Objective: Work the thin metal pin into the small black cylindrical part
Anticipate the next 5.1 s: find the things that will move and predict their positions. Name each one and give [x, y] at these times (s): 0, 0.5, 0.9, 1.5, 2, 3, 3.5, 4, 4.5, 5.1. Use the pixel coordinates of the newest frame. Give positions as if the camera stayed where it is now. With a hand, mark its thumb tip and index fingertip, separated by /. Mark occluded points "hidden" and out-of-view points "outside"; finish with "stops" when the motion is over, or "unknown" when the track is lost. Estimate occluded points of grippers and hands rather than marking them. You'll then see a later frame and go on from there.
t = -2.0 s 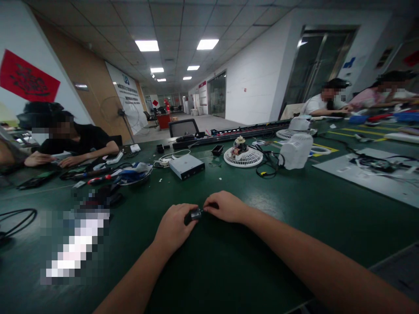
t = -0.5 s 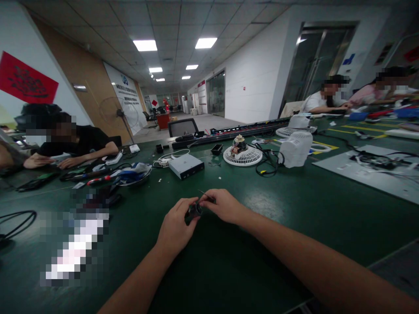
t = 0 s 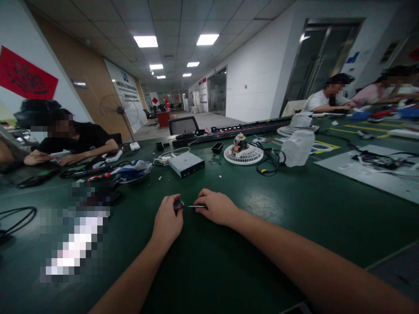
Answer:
small black cylindrical part: [178, 205] [194, 213] [192, 212] [194, 214] [195, 215] [190, 209] [192, 212] [193, 213] [192, 209] [187, 208]
thin metal pin tool with black handle: [198, 206] [212, 195] [212, 199] [211, 199] [211, 202] [209, 203] [210, 208] [210, 205] [210, 196] [207, 201]
left hand: [180, 208]/[181, 196] [198, 217]/[201, 207] [196, 216]/[197, 205] [198, 220]/[201, 211] [200, 220]/[203, 209] [195, 215]/[196, 202] [195, 217]/[197, 202] [196, 217]/[200, 205] [194, 213]/[197, 202] [192, 210]/[189, 203]
right hand: [197, 211]/[195, 205] [203, 211]/[204, 205] [201, 209]/[198, 208] [204, 210]/[204, 212] [204, 213]/[205, 212] [209, 207]/[206, 207] [209, 211]/[204, 212] [208, 209]/[204, 210] [207, 199]/[207, 197] [204, 207]/[204, 201]

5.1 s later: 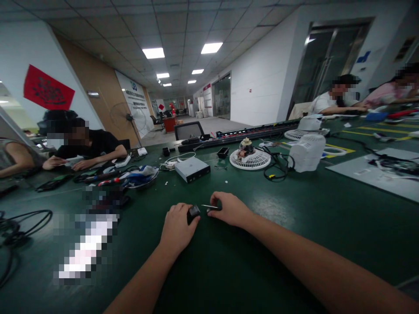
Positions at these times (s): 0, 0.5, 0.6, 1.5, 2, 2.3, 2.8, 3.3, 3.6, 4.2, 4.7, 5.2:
left hand: [197, 216]/[195, 209] [199, 219]/[201, 209] [200, 219]/[201, 209] [202, 222]/[205, 216] [197, 218]/[199, 210] [199, 219]/[199, 210] [199, 219]/[200, 211] [200, 221]/[202, 213] [201, 222]/[203, 214] [200, 222]/[204, 214] [198, 219]/[200, 213] [205, 222]/[205, 214]
right hand: [210, 213]/[210, 206] [206, 213]/[201, 211] [206, 213]/[203, 211] [205, 218]/[207, 215] [210, 209]/[206, 205] [212, 211]/[207, 212] [212, 212]/[207, 212] [212, 214]/[208, 215] [214, 218]/[211, 218] [207, 216]/[205, 215] [214, 214]/[215, 212] [209, 214]/[205, 212]

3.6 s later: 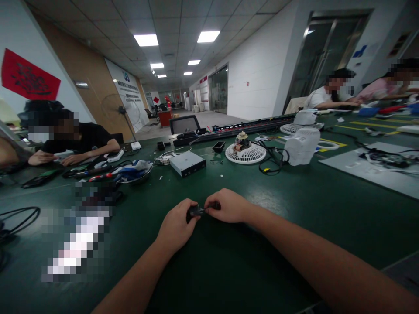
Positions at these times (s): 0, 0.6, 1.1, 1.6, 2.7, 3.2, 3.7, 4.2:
small black cylindrical part: [194, 212] [194, 213] [190, 211] [194, 213] [187, 208] [191, 211] [193, 213] [183, 207]
thin metal pin tool with black handle: [209, 207] [209, 197] [212, 202] [209, 198] [208, 201] [209, 203] [210, 209] [198, 235]
left hand: [196, 216]/[198, 208] [195, 216]/[199, 209] [193, 213]/[195, 208] [200, 217]/[200, 209] [192, 212]/[191, 204] [195, 215]/[196, 207] [196, 217]/[198, 208] [186, 211]/[187, 203]
right hand: [209, 212]/[206, 212] [202, 210]/[200, 209] [209, 209]/[210, 207] [204, 208]/[200, 206] [207, 203]/[204, 203] [208, 208]/[204, 208] [208, 211]/[205, 212] [198, 245]/[195, 238]

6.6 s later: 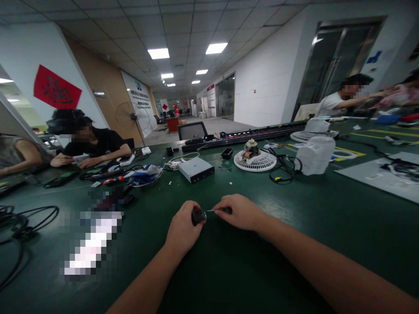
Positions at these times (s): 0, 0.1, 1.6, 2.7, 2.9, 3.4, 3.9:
left hand: [201, 221]/[200, 212] [202, 221]/[201, 213] [210, 226]/[211, 216] [205, 223]/[206, 214] stops

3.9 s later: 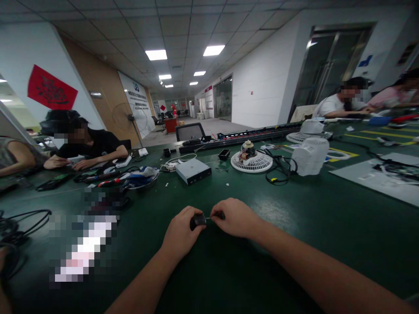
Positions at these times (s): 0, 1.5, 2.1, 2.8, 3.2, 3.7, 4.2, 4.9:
thin metal pin tool with black handle: [215, 216] [215, 212] [214, 210] [212, 211] [212, 212] [214, 208] [215, 215] [217, 216]
right hand: [216, 217]/[212, 219] [217, 212]/[214, 213] [213, 214]/[210, 212] [208, 219]/[209, 219] [209, 219]/[210, 217] [215, 208]/[212, 211] [215, 215]/[214, 218] [216, 218]/[216, 221]

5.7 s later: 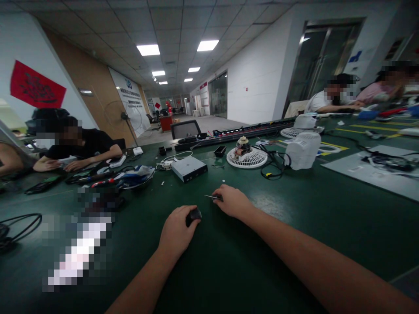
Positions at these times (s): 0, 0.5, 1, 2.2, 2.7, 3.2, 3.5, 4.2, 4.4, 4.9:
thin metal pin tool with black handle: [215, 197] [212, 201] [212, 199] [212, 207] [212, 204] [210, 203] [209, 201] [207, 207] [212, 202] [211, 207]
right hand: [215, 201]/[213, 196] [205, 213]/[202, 210] [203, 218]/[206, 213] [211, 210]/[207, 211] [209, 212]/[211, 210] [206, 213]/[202, 207] [205, 211]/[205, 208] [205, 211]/[203, 208] [211, 204]/[206, 204] [212, 210]/[206, 210]

